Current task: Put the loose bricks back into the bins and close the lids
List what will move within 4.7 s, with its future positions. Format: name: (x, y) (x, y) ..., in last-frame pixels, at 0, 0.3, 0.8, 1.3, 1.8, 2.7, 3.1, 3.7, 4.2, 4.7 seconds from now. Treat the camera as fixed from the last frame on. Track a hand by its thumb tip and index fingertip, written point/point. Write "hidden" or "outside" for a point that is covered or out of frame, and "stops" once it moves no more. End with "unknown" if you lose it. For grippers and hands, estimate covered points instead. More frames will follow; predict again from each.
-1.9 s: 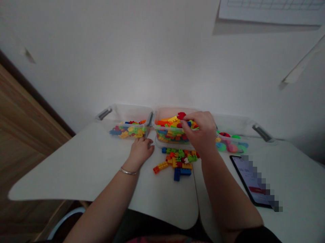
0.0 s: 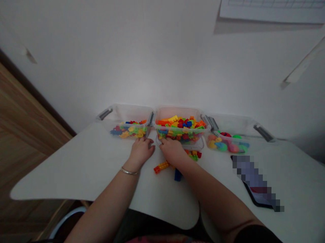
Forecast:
small blue brick: hidden hidden (165, 153) (161, 158) (159, 159) (195, 110) hidden hidden hidden hidden
tiny yellow piece: hidden hidden hidden hidden hidden (163, 154) (163, 154) (163, 154) (162, 154) (214, 112)
right hand: (164, 147)/(162, 149) (165, 147)/(164, 149) (167, 146)/(165, 148) (165, 150)/(163, 152) (159, 159)/(158, 156) (196, 116)/(195, 115) (191, 118)/(190, 113) (163, 153)/(160, 151) (164, 151)/(162, 153) (213, 115)/(213, 113)

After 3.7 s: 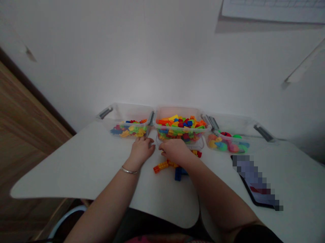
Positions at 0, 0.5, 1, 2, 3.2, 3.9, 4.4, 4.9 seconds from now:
tiny yellow piece: (162, 153) (162, 153) (215, 112) hidden hidden hidden hidden hidden
long yellow brick: (164, 165) (164, 165) (164, 165) (164, 165) (162, 159) (183, 120) hidden hidden
right hand: (163, 152)/(160, 151) (164, 151)/(162, 152) (213, 114)/(214, 112) (212, 118)/(211, 116) (164, 157)/(162, 157) (180, 122)/(181, 117) (178, 123)/(177, 120) (160, 159)/(155, 159)

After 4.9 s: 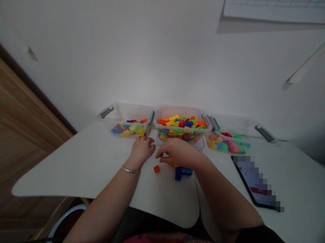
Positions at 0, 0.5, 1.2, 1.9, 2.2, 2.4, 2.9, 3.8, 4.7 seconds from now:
orange square brick: (157, 169) (157, 168) (199, 112) hidden hidden hidden hidden hidden hidden
lime green brick: (170, 152) (170, 152) (170, 152) (170, 152) (170, 152) (170, 152) (169, 151) (167, 141) (200, 118)
right hand: (161, 159)/(156, 158) (159, 165)/(157, 167) (198, 115)/(200, 111) (198, 116)/(200, 112) (186, 129)/(183, 126) (176, 147)/(171, 145) (172, 149)/(167, 151) (169, 142)/(163, 140) (200, 118)/(200, 115)

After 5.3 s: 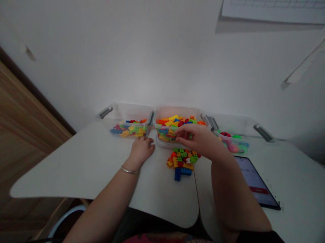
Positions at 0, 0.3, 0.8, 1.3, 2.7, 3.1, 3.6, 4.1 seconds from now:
lime green brick: (176, 150) (175, 150) (173, 150) (171, 150) (199, 124) (199, 124) hidden hidden
right hand: (178, 138)/(174, 137) (171, 150)/(165, 151) (174, 149)/(172, 152) (173, 150)/(171, 153) (202, 118)/(202, 113) (200, 115)/(197, 109) (171, 162)/(163, 157) (166, 158)/(166, 156)

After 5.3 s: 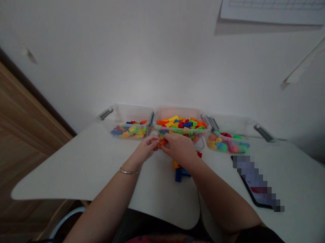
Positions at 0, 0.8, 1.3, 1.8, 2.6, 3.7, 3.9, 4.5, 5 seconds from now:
small orange brick: (163, 142) (190, 114) hidden hidden hidden hidden hidden hidden hidden
small yellow brick: (160, 145) (161, 145) (161, 144) (168, 135) (184, 118) (182, 123) stops
yellow rectangular brick: (176, 165) (176, 165) (176, 165) (176, 165) (176, 165) (176, 165) (176, 163) (170, 158) (173, 151)
right hand: (161, 144)/(165, 143) (193, 118)/(193, 111) (177, 125)/(173, 123) (156, 146)/(151, 142) (184, 121)/(185, 117) (185, 136)/(182, 134) (182, 144)/(179, 141) (186, 153)/(183, 152) (186, 157)/(185, 154)

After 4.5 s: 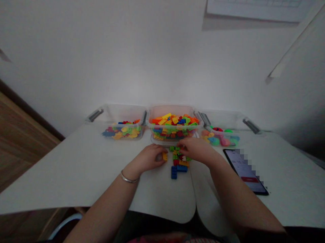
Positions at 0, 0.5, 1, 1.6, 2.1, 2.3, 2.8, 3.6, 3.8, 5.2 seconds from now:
yellow rectangular brick: (165, 156) (167, 149) (175, 122) hidden hidden hidden hidden hidden hidden hidden
left hand: (163, 161)/(168, 154) (165, 153)/(170, 145) (174, 124)/(176, 118) (184, 130)/(182, 125) (176, 122)/(178, 121) (180, 122)/(181, 121) (168, 150)/(170, 145) (168, 153)/(171, 151) (168, 152)/(171, 152) (164, 113)/(163, 108)

